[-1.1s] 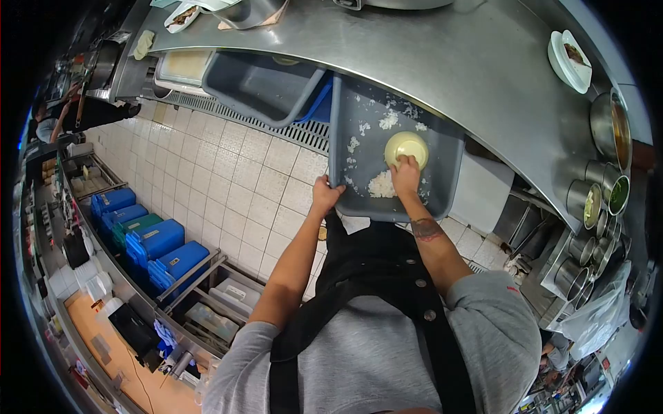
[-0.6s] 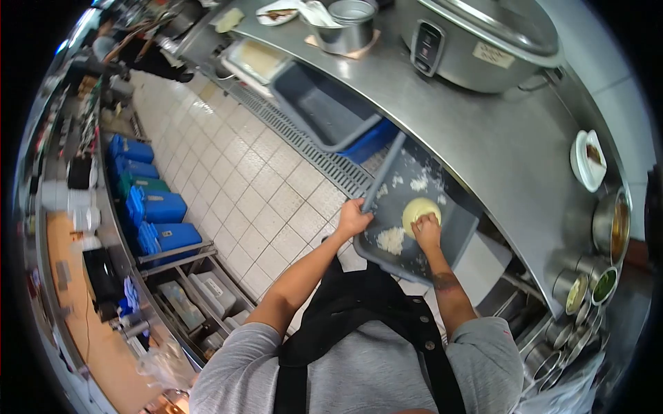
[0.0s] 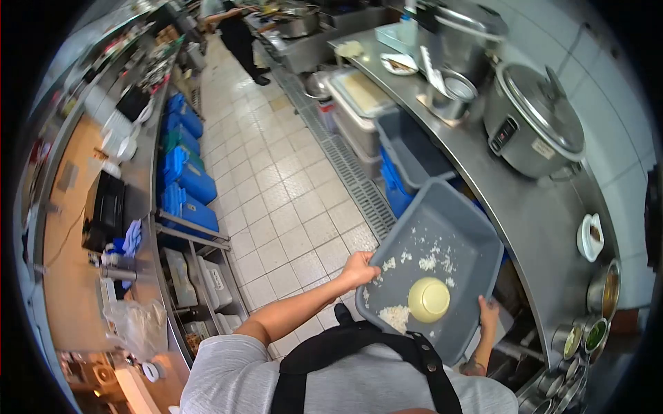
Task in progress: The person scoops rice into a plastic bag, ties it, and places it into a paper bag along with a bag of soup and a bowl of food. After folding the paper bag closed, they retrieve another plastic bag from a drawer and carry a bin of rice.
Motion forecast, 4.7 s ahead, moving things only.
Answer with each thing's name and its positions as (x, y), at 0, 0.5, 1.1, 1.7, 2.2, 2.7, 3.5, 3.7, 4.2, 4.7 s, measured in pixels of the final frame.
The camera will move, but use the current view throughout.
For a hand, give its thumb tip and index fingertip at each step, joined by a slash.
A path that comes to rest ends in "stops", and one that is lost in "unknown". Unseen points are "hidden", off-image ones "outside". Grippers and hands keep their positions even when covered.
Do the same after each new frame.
gray plastic bin with rice scraps: (433, 269) (292, 224) (250, 194) (228, 148) (210, 120) (190, 89) (184, 63) (182, 55) (183, 49) (199, 34)
pale yellow bowl: (429, 299) (312, 253) (259, 237) (240, 173) (212, 136) (193, 96) (184, 67) (182, 59) (181, 52) (196, 37)
white plastic rice paddles: (433, 75) (433, 75) (433, 75) (435, 58) (334, 6) (237, 47) (217, 47) (212, 43) (209, 44) (219, 28)
left hand: (377, 271)/(379, 267) (228, 177)/(235, 195) (198, 160)/(190, 175) (186, 130)/(181, 145) (188, 103)/(182, 113) (168, 81)/(167, 88) (181, 51)/(179, 55) (181, 45)/(178, 48) (183, 39)/(181, 41) (196, 31)/(194, 32)
right hand: (480, 301)/(489, 297) (359, 247)/(369, 228) (306, 180)/(300, 185) (426, 45)/(436, 53) (327, 7)/(333, 7) (231, 49)/(234, 50) (212, 47)/(215, 48) (208, 43)/(210, 43) (205, 42)/(207, 42) (214, 27)/(216, 27)

